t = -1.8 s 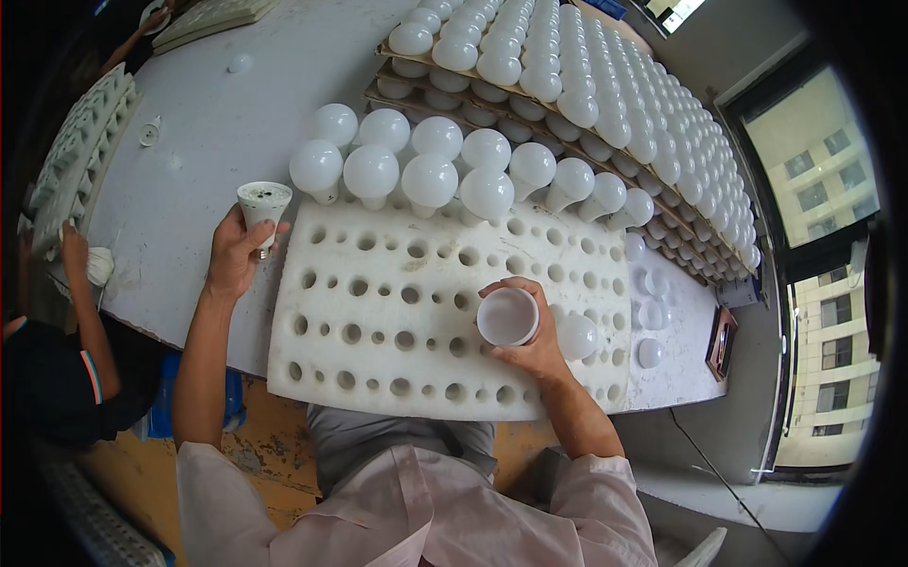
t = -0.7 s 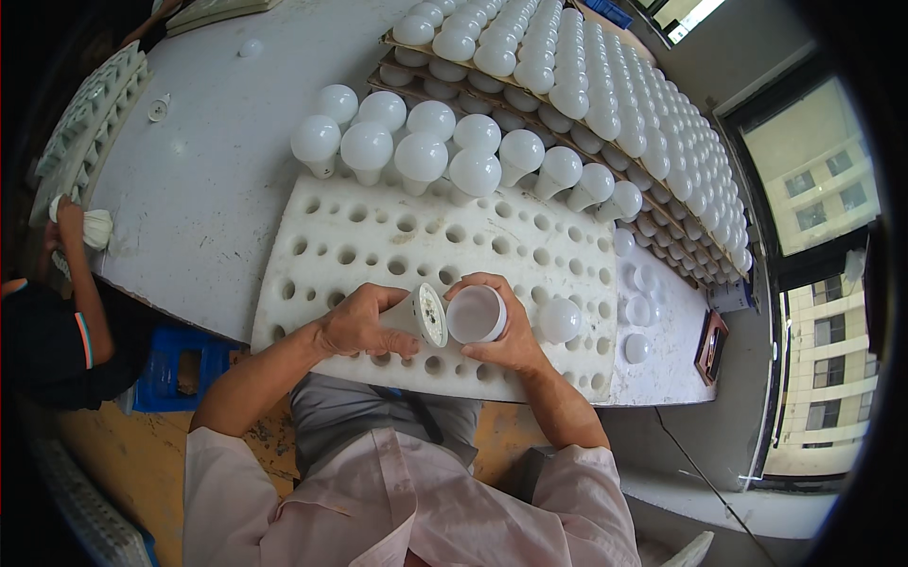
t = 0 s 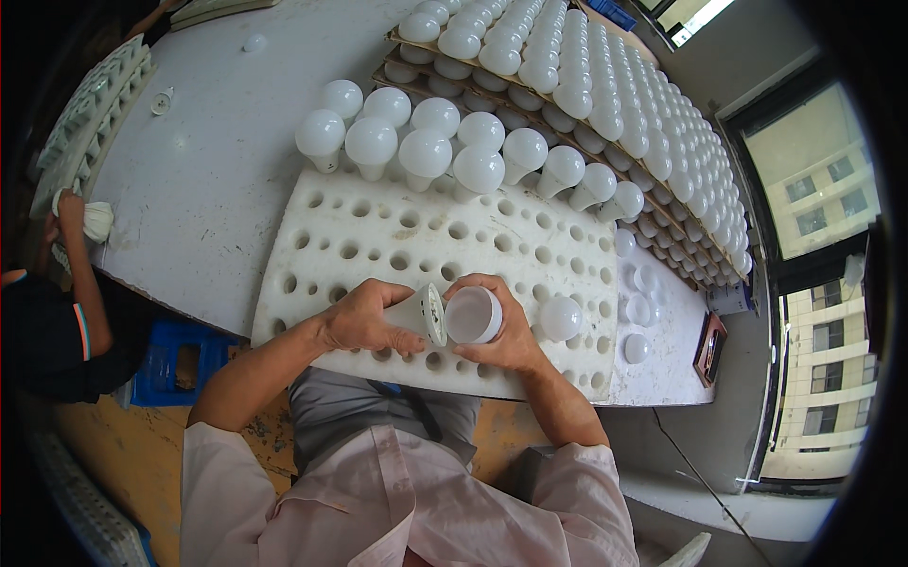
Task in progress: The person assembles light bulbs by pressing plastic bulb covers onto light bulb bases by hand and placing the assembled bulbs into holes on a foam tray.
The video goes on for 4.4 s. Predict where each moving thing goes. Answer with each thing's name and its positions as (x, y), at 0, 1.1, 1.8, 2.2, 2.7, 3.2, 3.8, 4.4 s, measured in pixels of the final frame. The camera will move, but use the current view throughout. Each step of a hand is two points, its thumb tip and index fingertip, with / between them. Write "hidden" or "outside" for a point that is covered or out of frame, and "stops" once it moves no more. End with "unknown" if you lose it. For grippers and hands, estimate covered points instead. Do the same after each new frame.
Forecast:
white bulb base with LED board: (417, 313) (422, 333) (436, 318) (519, 212) (509, 205) stops
white plastic dome cover: (472, 315) (458, 342) (469, 323) (546, 194) (529, 185) stops
white bulb base with LED board: hidden hidden (251, 175) (251, 175) (251, 175) (254, 164) (412, 301) (421, 319)
white plastic dome cover: (560, 318) (560, 318) (560, 318) (560, 318) (560, 318) (610, 302) (487, 302) (474, 319)
left hand: (426, 349)/(426, 326) (435, 359)/(433, 334) (447, 341)/(446, 335) (393, 297)/(405, 294) (236, 196)/(235, 159) (256, 181)/(243, 159) (419, 342)/(423, 310) (421, 356)/(421, 328)
right hand: (454, 354)/(462, 281) (427, 356)/(432, 313) (443, 341)/(462, 290) (522, 203)/(550, 169) (558, 280)/(577, 241) (617, 304)/(611, 271) (472, 343)/(477, 268) (455, 362)/(454, 287)

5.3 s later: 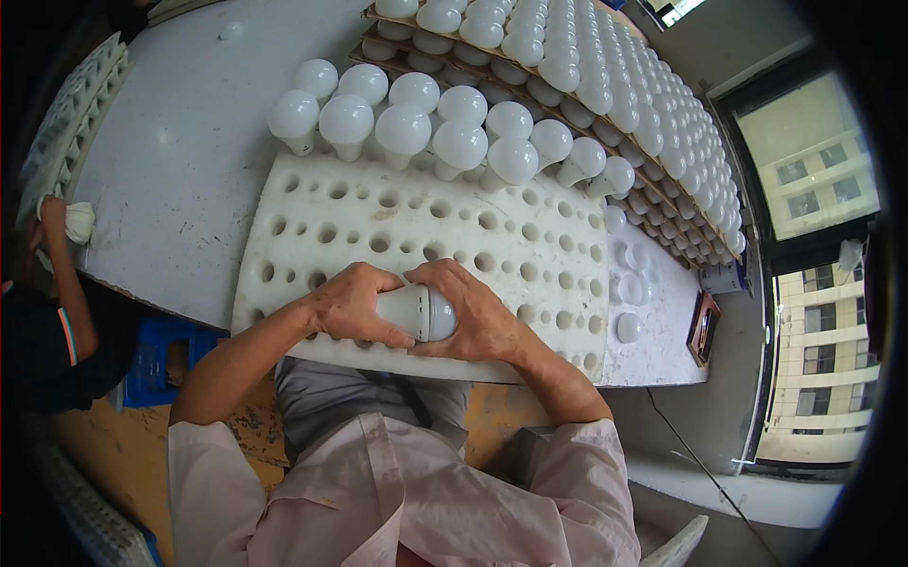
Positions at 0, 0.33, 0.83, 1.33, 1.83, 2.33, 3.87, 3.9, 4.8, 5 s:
white bulb base with LED board: (403, 310) (401, 320) (394, 299) (383, 271) (547, 193) (537, 195) stops
white plastic dome cover: (438, 315) (431, 327) (428, 301) (427, 253) (575, 179) (559, 177) stops
white plastic dome cover: hidden hidden hidden hidden hidden hidden hidden hidden (564, 259) (538, 262)
white plastic dome cover: (614, 218) (614, 218) (614, 218) (614, 218) (614, 218) (614, 218) (601, 215) (601, 214) (548, 242) (524, 249)
left hand: (402, 342)/(399, 315) (407, 353)/(400, 313) (411, 315)/(400, 315) (387, 216)/(418, 277) (398, 271)/(414, 284) (386, 271)/(392, 294) (379, 279)/(389, 290) (378, 279)/(389, 291) (433, 379)/(458, 331) (509, 517)/(517, 458)
right hand: (420, 349)/(411, 276) (407, 340)/(400, 302) (404, 326)/(403, 283) (402, 289)/(429, 225) (545, 188)/(594, 158) (628, 257)/(659, 244) (587, 221)/(602, 204) (586, 222)/(602, 205) (552, 270)/(573, 226) (528, 276)/(544, 229)

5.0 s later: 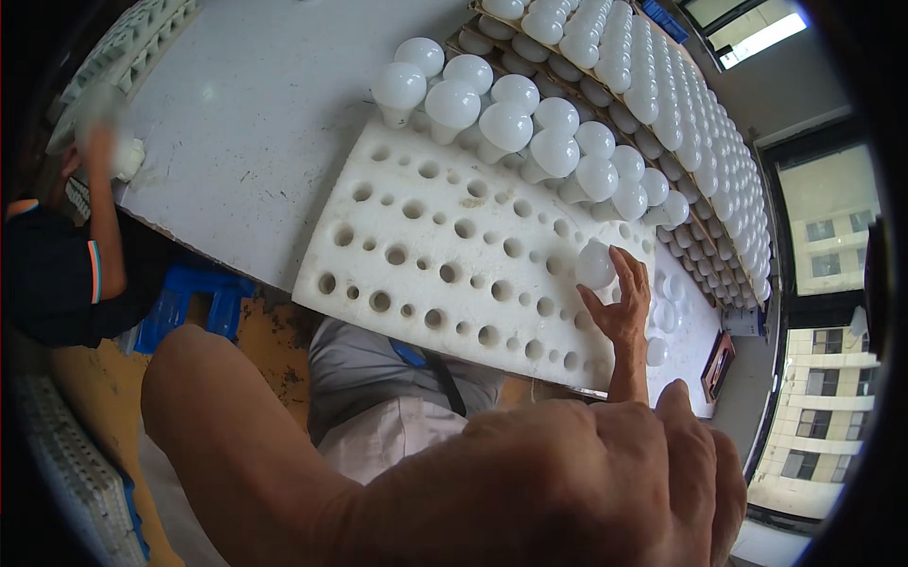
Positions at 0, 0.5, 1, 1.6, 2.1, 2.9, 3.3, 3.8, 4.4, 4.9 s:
white plastic dome cover: (602, 278) (606, 294) (618, 292) (614, 290) (618, 287) (626, 275) (630, 274) (658, 383) (640, 379) (638, 380)
white plastic dome cover: (594, 264) (597, 279) (605, 290) hidden hidden hidden (642, 303) stops
white foam tray with holes: (482, 235) (482, 235) (482, 235) (482, 235) (481, 239) (477, 235) (484, 235) (505, 247) stops
left hand: (630, 487)/(650, 432) (638, 461)/(644, 360) (349, 226)/(357, 194) (367, 215)/(352, 185) (368, 201)/(345, 184) (346, 275)/(337, 206) (360, 314)/(334, 237) (351, 320)/(316, 245) (343, 315)/(308, 240) (345, 318)/(306, 243)
right hand: (587, 289)/(614, 249) (589, 299)/(620, 261) (594, 303)/(636, 272) (600, 303)/(636, 272) (599, 297)/(639, 260) (609, 273)/(647, 247) (609, 275)/(648, 247) (646, 372)/(688, 375) (650, 376)/(653, 374) (650, 379)/(649, 373)

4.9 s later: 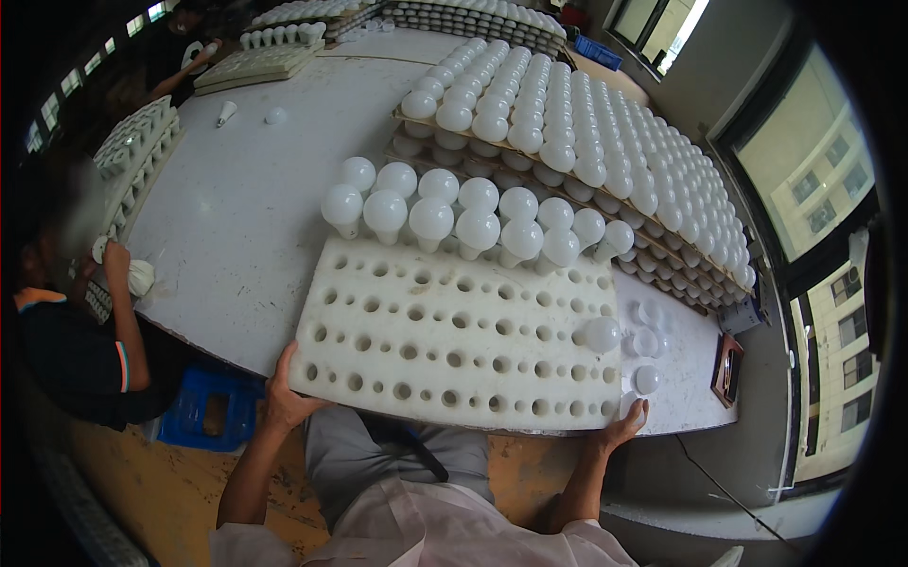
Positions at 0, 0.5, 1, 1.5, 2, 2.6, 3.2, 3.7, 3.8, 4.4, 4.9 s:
white bulb base with LED board: hidden (186, 216) (186, 216) (259, 226) (320, 316) (396, 343) (401, 356) (405, 366) (405, 366) (412, 364) (602, 268)
white plastic dome cover: (631, 408) (631, 406) (642, 367) (586, 385) (469, 305) (454, 335) (444, 356) (439, 369) (438, 370) (442, 368) (630, 254)
left hand: (334, 402)/(293, 343) (338, 399)/(293, 343) (245, 253)/(242, 213) (261, 247)/(249, 223) (335, 327)/(346, 306) (416, 379)/(414, 356) (424, 388)/(412, 372) (419, 397)/(411, 372) (421, 397)/(413, 370) (432, 385)/(419, 373) (422, 368)/(420, 355)
right hand: (640, 403)/(643, 398) (644, 404)/(634, 389) (628, 368)/(665, 350) (562, 401)/(602, 356) (459, 339)/(462, 271) (449, 372)/(440, 303) (433, 391)/(422, 326) (431, 396)/(415, 336) (429, 396)/(412, 337) (420, 380)/(415, 351) (603, 262)/(637, 238)

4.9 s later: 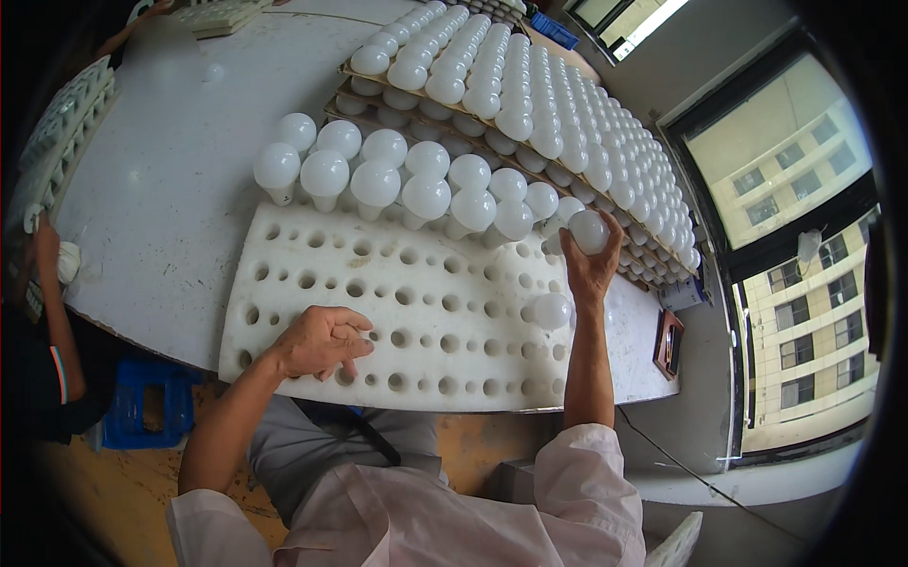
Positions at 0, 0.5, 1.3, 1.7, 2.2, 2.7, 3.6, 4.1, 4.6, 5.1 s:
white bulb base with LED board: (559, 244) (527, 247) stops
white plastic dome cover: (586, 231) (547, 232) stops
white bulb base with LED board: hidden (54, 211) (54, 211) (187, 148) (191, 184) (336, 330) (347, 347) (350, 351) (358, 348) (374, 356)
white plastic dome cover: (550, 312) (548, 303) (410, 292) (408, 309) (413, 285) (408, 322) (392, 341) (387, 347) (389, 350) (404, 368)
left hand: (368, 350)/(362, 334) (367, 348)/(363, 332) (195, 216)/(185, 196) (197, 174)/(180, 150) (203, 197)/(192, 184) (353, 371)/(351, 330) (358, 382)/(357, 342) (369, 386)/(354, 344) (382, 376)/(352, 345) (396, 369)/(368, 362)
right hand: (557, 237)/(593, 215) (539, 312)/(560, 279) (404, 324)/(410, 265) (399, 352)/(413, 283) (401, 330)/(408, 263) (404, 364)/(394, 290) (384, 386)/(368, 310) (379, 389)/(362, 317) (375, 375)/(363, 322) (379, 370)/(379, 353)

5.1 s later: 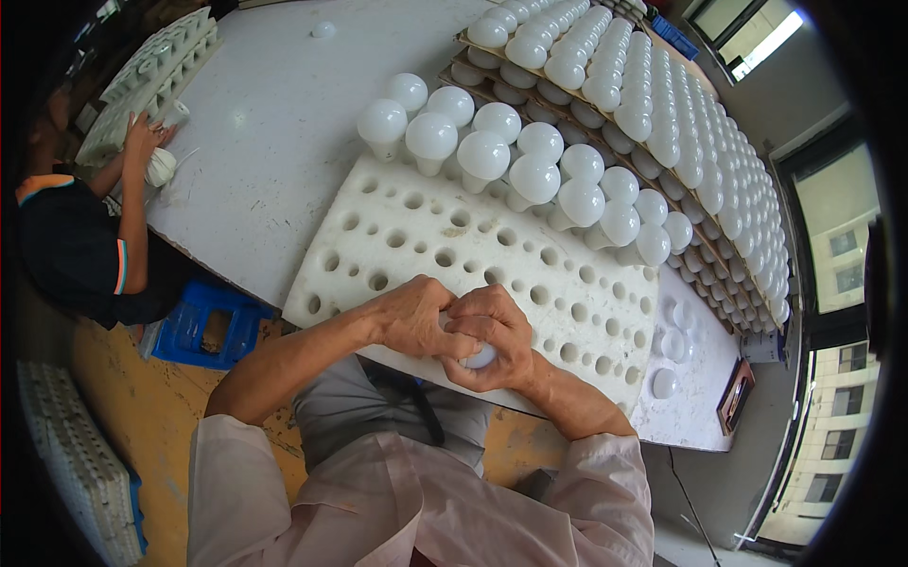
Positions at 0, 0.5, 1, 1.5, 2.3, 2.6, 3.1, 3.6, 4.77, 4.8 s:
white bulb base with LED board: (447, 330) (447, 303) (574, 285) (649, 273) stops
white plastic dome cover: (475, 350) (489, 296) (673, 261) stops
white plastic dome cover: (663, 383) (663, 383) (663, 383) (663, 383) (663, 383) (668, 381) (635, 332) (596, 339) (627, 338) (621, 336)
white plastic dome cover: (674, 346) (674, 346) (674, 346) (674, 346) (703, 359) (677, 369) (641, 306) (615, 297) stops
left hand: (467, 349)/(441, 335) (463, 270)/(470, 306) (456, 296)/(460, 296) (443, 296)/(449, 296) (442, 302)/(448, 298) (444, 309)/(449, 304) (444, 314)/(450, 306) (438, 317)/(445, 307) (446, 324)/(452, 310) (446, 324)/(453, 310)
right hand: (449, 346)/(453, 328) (470, 321)/(501, 263) (661, 267)/(694, 244) (674, 339)/(704, 314) (685, 360)/(711, 360) (663, 370)/(692, 366) (620, 328)/(660, 296) (672, 338)/(705, 327) (609, 376)/(665, 312) (646, 361)/(642, 294)

